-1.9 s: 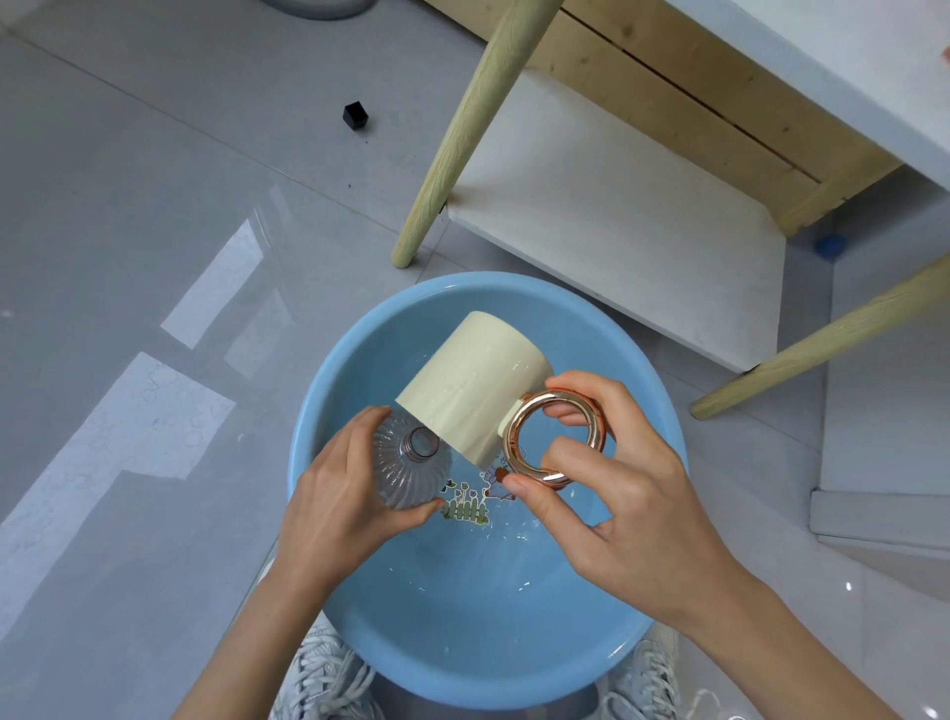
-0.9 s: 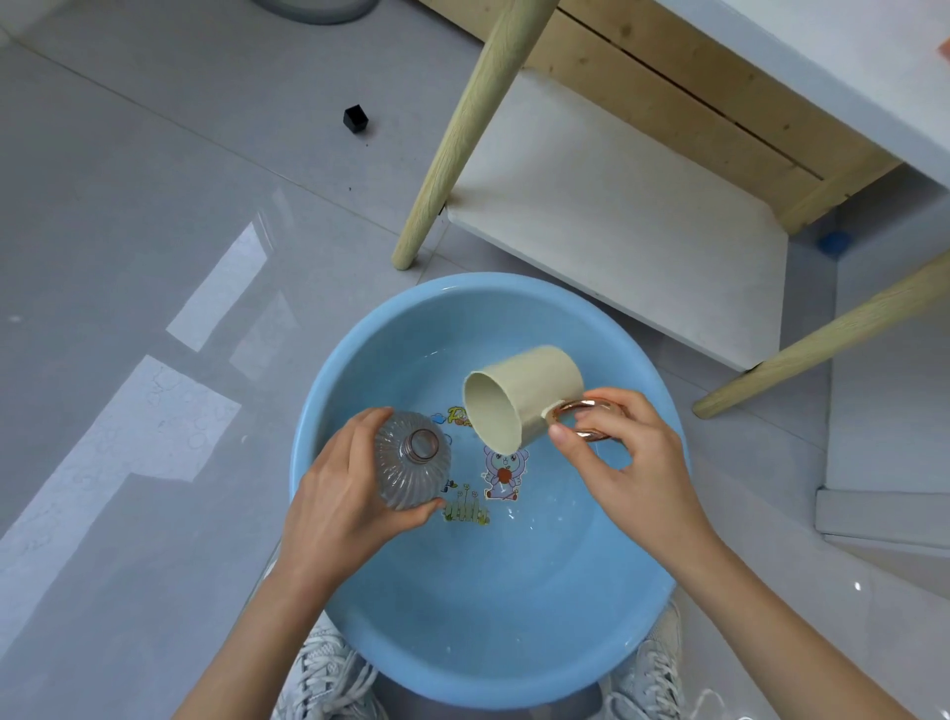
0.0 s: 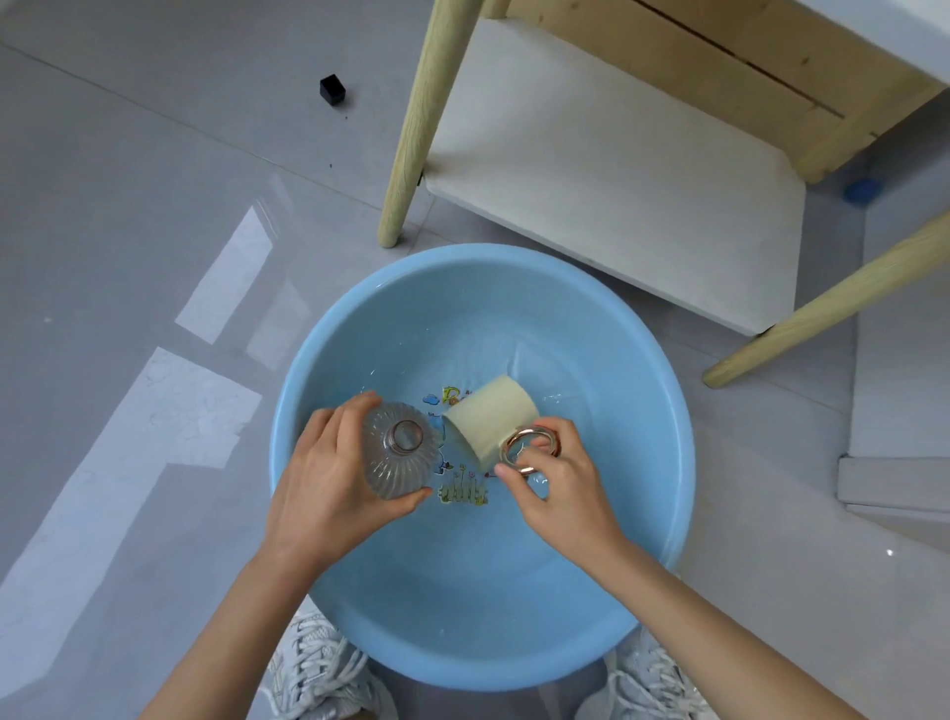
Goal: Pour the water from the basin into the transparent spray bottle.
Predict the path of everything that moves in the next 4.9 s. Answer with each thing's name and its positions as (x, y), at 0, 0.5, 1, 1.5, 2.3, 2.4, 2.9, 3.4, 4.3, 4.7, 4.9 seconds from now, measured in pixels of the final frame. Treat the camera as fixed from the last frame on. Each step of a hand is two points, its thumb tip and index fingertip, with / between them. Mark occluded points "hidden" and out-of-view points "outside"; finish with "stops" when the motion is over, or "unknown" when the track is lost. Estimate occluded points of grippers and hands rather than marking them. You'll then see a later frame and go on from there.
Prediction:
cream mug with ring handle: (493, 422) (503, 426) (498, 388) (444, 392) (439, 381) (437, 381) (440, 380) (438, 379) (438, 379) (434, 379) (431, 385)
right hand: (502, 464)/(518, 481) (564, 441)/(567, 479) (597, 410)/(605, 465) (510, 416)/(505, 437) (498, 432)/(517, 453) (497, 435)/(515, 455) (495, 444)/(529, 467) (489, 447)/(523, 470) (485, 453)/(524, 471) (483, 462)/(525, 477) (481, 466)/(522, 479)

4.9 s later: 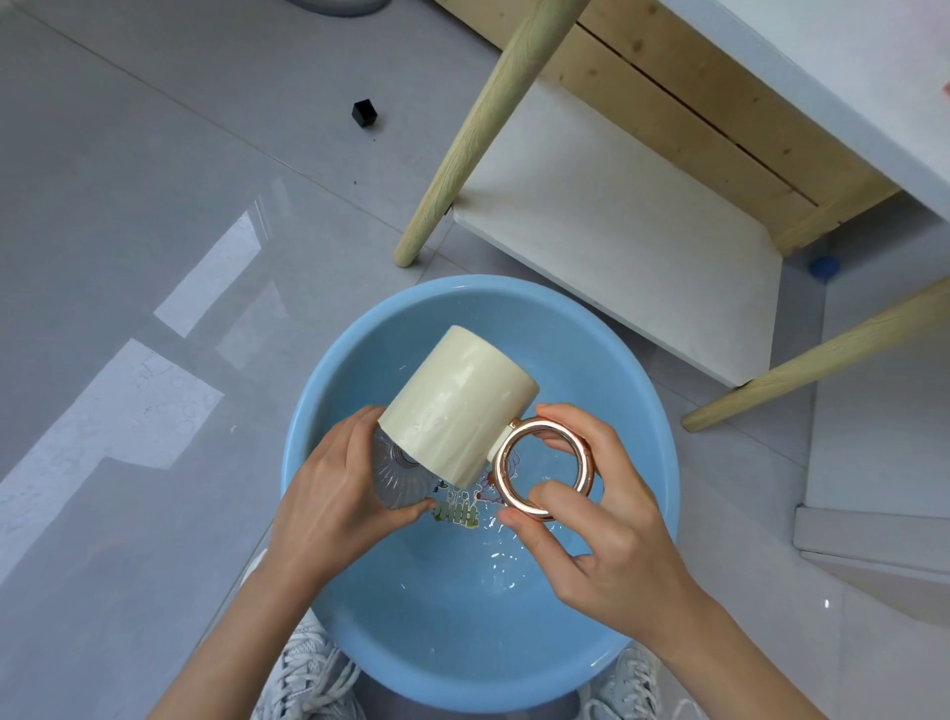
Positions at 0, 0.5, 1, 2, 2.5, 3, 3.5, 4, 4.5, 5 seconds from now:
cream mug with ring handle: (462, 407) (461, 407) (549, 387) (485, 468) (522, 424) (483, 421) (480, 413) (475, 409) stops
right hand: (507, 487)/(539, 503) (513, 492)/(532, 498) (555, 433)/(563, 440) (494, 495)/(506, 513) (622, 460)/(593, 501) (530, 453)/(527, 472) (521, 466)/(529, 485) (510, 471)/(521, 493) (505, 477)/(528, 500) (501, 482)/(524, 501)

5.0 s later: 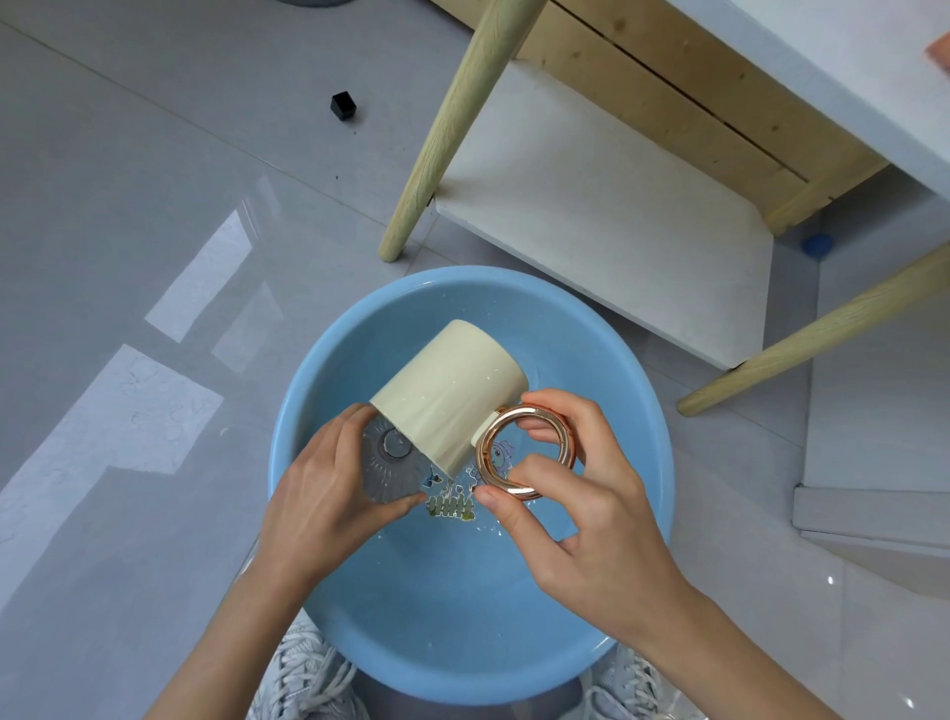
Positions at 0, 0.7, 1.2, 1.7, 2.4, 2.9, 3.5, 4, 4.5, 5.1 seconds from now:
cream mug with ring handle: (453, 398) (448, 402) (447, 406) (481, 387) (517, 398) (487, 459) (498, 418) (460, 412) (458, 401) (456, 399)
right hand: (486, 475)/(511, 493) (486, 482)/(519, 499) (487, 487)/(522, 497) (518, 457)/(538, 469) (510, 441)/(524, 449) (502, 474)/(511, 488) (602, 442)/(589, 485) (534, 437)/(527, 477) (497, 445)/(507, 466) (492, 449)/(503, 471)

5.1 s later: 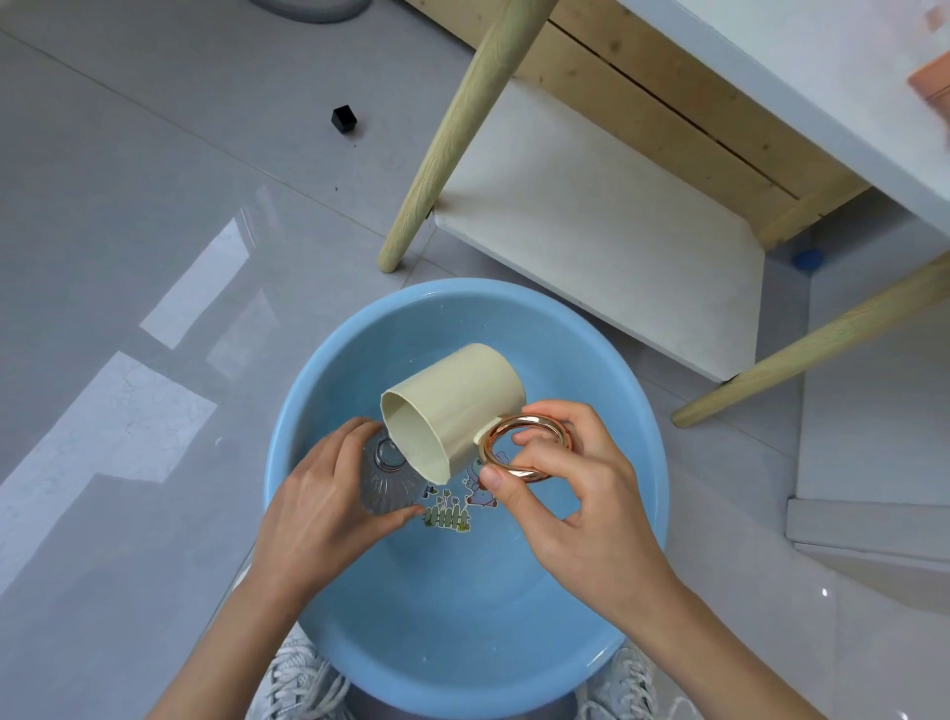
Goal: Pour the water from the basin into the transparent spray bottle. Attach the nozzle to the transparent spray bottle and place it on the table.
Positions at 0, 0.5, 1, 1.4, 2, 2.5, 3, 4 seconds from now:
cream mug with ring handle: (454, 411) (448, 410) (476, 410) (492, 421) (471, 435) (477, 456) stops
transparent ribbed bottle: (390, 474) (389, 473) (392, 466) (390, 463) (407, 456) (446, 449) (631, 471) hidden
salmon-pink spray nozzle: (934, 85) (934, 85) (934, 85) (934, 85) (934, 85) (934, 85) (934, 85) (879, 93)
left hand: (418, 520)/(383, 431) (418, 522)/(382, 431) (426, 510)/(380, 425) (437, 512)/(379, 414) (455, 494)/(392, 387) (510, 490)/(429, 365) (739, 689)/(556, 354) unknown
right hand: (489, 461)/(500, 484) (479, 471)/(500, 492) (537, 429)/(539, 476) (522, 448)/(517, 465) (480, 510)/(494, 503) (427, 536)/(465, 396) (576, 582)/(642, 377) outside

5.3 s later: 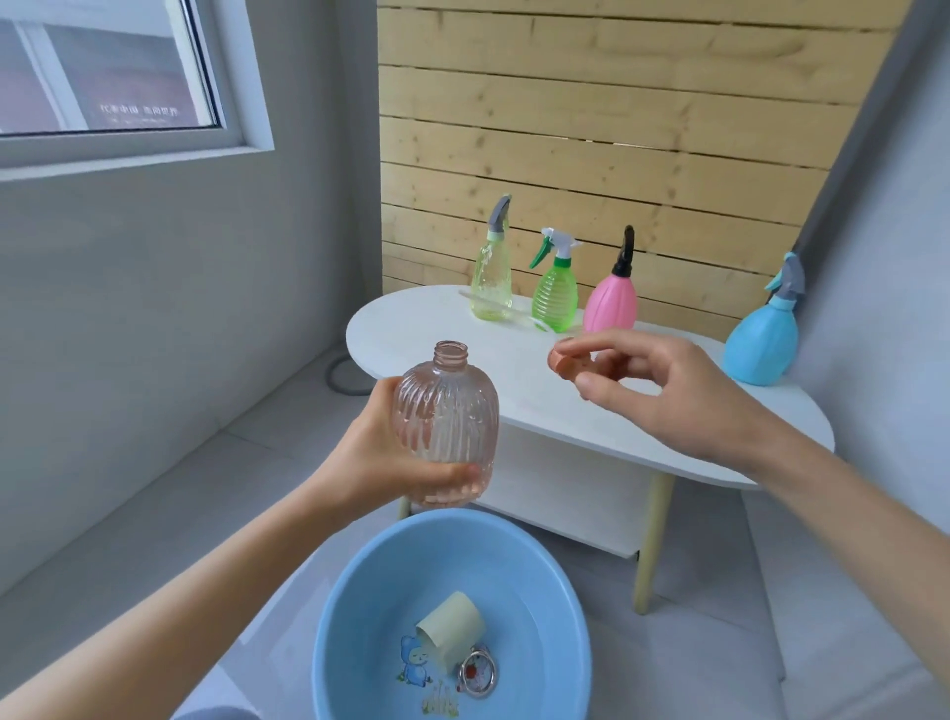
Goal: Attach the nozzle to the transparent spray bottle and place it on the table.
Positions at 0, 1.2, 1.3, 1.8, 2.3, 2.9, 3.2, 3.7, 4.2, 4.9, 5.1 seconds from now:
transparent ribbed bottle: (447, 426) (411, 459) (413, 459) (437, 448) (430, 420) (437, 426) (433, 425) (436, 438) (436, 433) (428, 425) (432, 425)
salmon-pink spray nozzle: (573, 364) (587, 433) (564, 422) (462, 321) (495, 318) (491, 335) (494, 337) (509, 325) (504, 330) (519, 319) (509, 320)
left hand: (473, 477)/(438, 401) (446, 509)/(398, 421) (447, 509)/(398, 418) (465, 498)/(418, 398) (460, 464)/(407, 374) (468, 473)/(411, 375) (465, 475)/(411, 374) (470, 491)/(417, 381) (472, 487)/(420, 380) (464, 479)/(413, 370) (467, 479)/(414, 366)
right hand: (574, 378)/(552, 359) (590, 498)/(560, 489) (569, 476)/(534, 464) (416, 286)/(414, 302) (435, 321)/(432, 297) (435, 353)/(452, 344) (438, 348)/(446, 343) (465, 252)/(428, 306) (455, 373)/(437, 309) (445, 358)/(448, 301) (438, 366)/(435, 312)

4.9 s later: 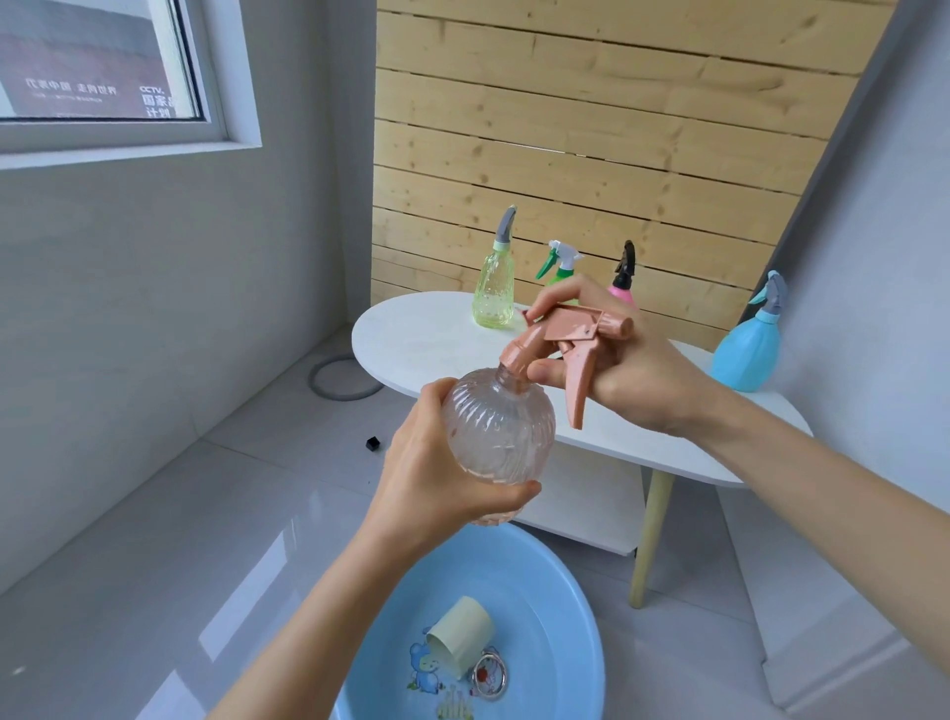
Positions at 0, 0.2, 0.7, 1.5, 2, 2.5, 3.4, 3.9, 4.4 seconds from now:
salmon-pink spray nozzle: (561, 334) (553, 336) (550, 344) (541, 339) (528, 344) (508, 323) stops
right hand: (523, 376)/(528, 322) (518, 384)/(516, 333) (526, 394)/(516, 342) (521, 386)/(499, 334) (494, 395)/(516, 355) (478, 377)/(508, 363) (481, 394)/(509, 362) (494, 402)/(493, 348) (489, 384)/(501, 361)

